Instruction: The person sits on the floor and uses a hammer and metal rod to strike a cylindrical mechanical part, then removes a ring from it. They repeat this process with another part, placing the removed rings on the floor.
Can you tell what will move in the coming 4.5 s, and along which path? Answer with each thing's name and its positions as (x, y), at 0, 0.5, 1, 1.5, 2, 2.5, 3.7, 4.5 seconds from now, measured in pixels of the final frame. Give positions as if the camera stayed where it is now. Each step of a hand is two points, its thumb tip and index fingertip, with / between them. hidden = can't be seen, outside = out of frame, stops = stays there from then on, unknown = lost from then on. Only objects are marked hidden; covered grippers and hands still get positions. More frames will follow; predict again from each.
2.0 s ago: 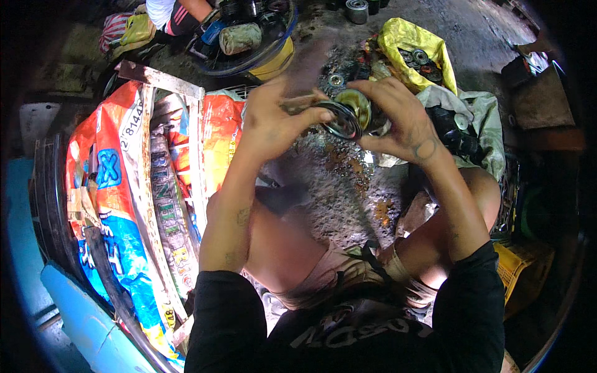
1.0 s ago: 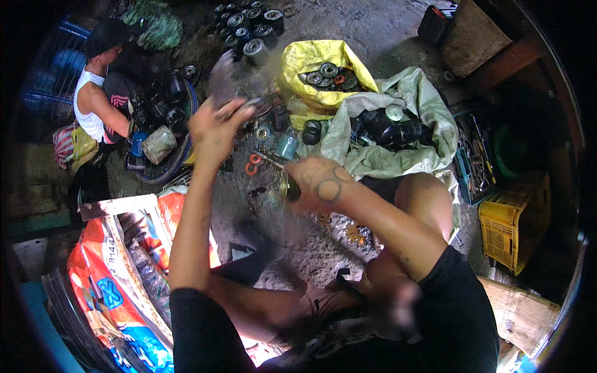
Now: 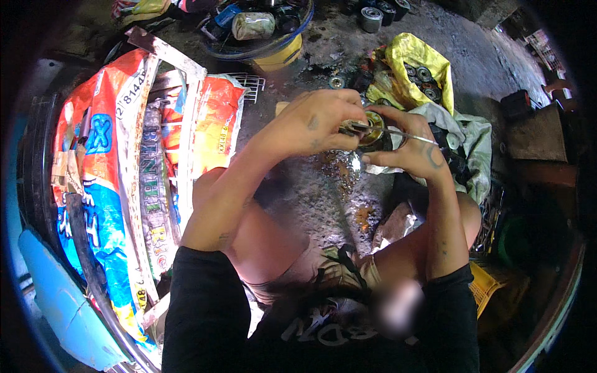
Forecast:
wooden-handled knife: (359, 129) (353, 125) (267, 85) (253, 129) (265, 118) (259, 123) stops
black oil filter casing: (375, 133) (369, 133) (367, 122) (323, 137) (302, 119) stops
yellow-capped filter cartridge: (370, 126) (365, 122) (365, 111) (319, 112) (298, 114) hidden hidden hidden
long metal wrench rod: (337, 121) (337, 121) (337, 121) (337, 121) (337, 121) (332, 112) (310, 123) (311, 126)
left hand: (352, 143)/(357, 124) (350, 144)/(350, 121) (292, 81)/(297, 77) (267, 122)/(270, 118) (270, 131)/(262, 115) (303, 129)/(295, 112) stops
right hand: (368, 159)/(373, 112) (365, 157)/(367, 113) (359, 137)/(367, 101) (322, 132)/(327, 132) (291, 120)/(303, 113) (334, 131)/(344, 126) (318, 148)/(324, 154) (320, 150)/(326, 156)

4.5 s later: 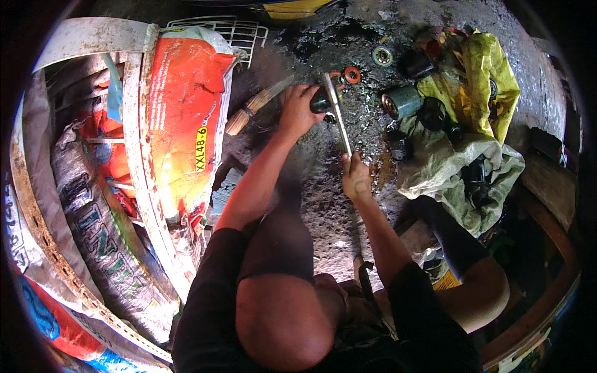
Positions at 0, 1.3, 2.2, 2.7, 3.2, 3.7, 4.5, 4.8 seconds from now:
long metal wrench rod: (338, 117) (375, 112) (377, 129) stops
left hand: (322, 112)/(317, 86) (324, 139)/(300, 81) unknown
right hand: (345, 155)/(349, 158) (379, 146)/(386, 147) (453, 231)/(464, 214) (441, 272)/(451, 240) (443, 283)/(458, 245) (441, 290)/(454, 251) (440, 291)/(454, 252) (420, 300)/(431, 275)

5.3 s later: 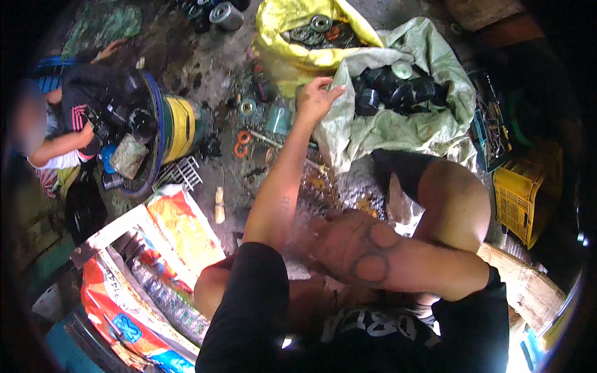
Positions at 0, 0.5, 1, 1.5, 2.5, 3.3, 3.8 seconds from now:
yellow-capped filter cartridge: hidden hidden hidden hidden (264, 153) (314, 188) (432, 191)
pale green woven sack: (399, 96) (398, 92) (380, 94) (380, 98) (377, 109) stops
left hand: (345, 89)/(330, 80) (324, 129)/(317, 113) (277, 103)/(265, 95) (287, 104)/(276, 94) (277, 159)/(256, 160) (302, 185)/(291, 179) (325, 216)/(315, 206)
right hand: (320, 264)/(311, 247) (419, 149)/(410, 131) (458, 123)/(452, 113) (450, 153)/(441, 144) (368, 245)/(364, 219) (316, 275)/(305, 266) (273, 220)/(274, 223)

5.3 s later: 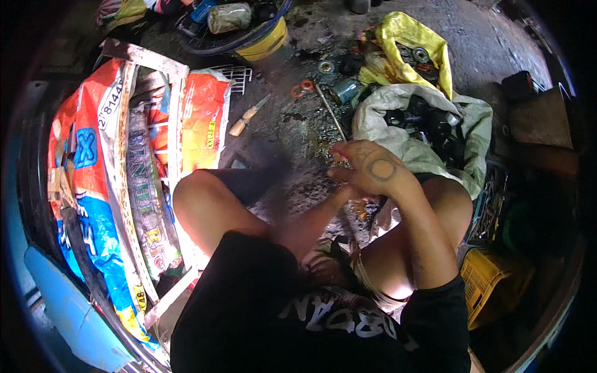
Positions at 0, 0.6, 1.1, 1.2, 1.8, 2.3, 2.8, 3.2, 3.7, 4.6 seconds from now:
wooden-handled knife: (248, 116) (248, 116) (248, 116) (248, 116) (248, 116) (248, 116) (248, 116) (248, 116) (253, 111) (298, 96)
blue oil filter: (344, 90) (345, 90) (329, 100) (327, 103) (291, 108) (301, 118) (311, 115) (303, 122) stops
left hand: (358, 192)/(357, 186) (343, 106)/(329, 88) (334, 103)/(319, 91) (329, 104)/(315, 93) (293, 104)/(287, 99) (300, 112)/(301, 109) (313, 109)/(315, 105) (304, 113)/(306, 109) (252, 125)/(244, 114) (299, 111)/(294, 105)
right hand: (333, 172)/(336, 149) (353, 216)/(347, 180) (367, 205)/(362, 176) (368, 198)/(366, 171) (340, 168)/(341, 166) (345, 146)/(353, 144) (354, 150)/(359, 151) (345, 154)/(352, 152) (337, 157)/(341, 155) (338, 153)/(339, 157)

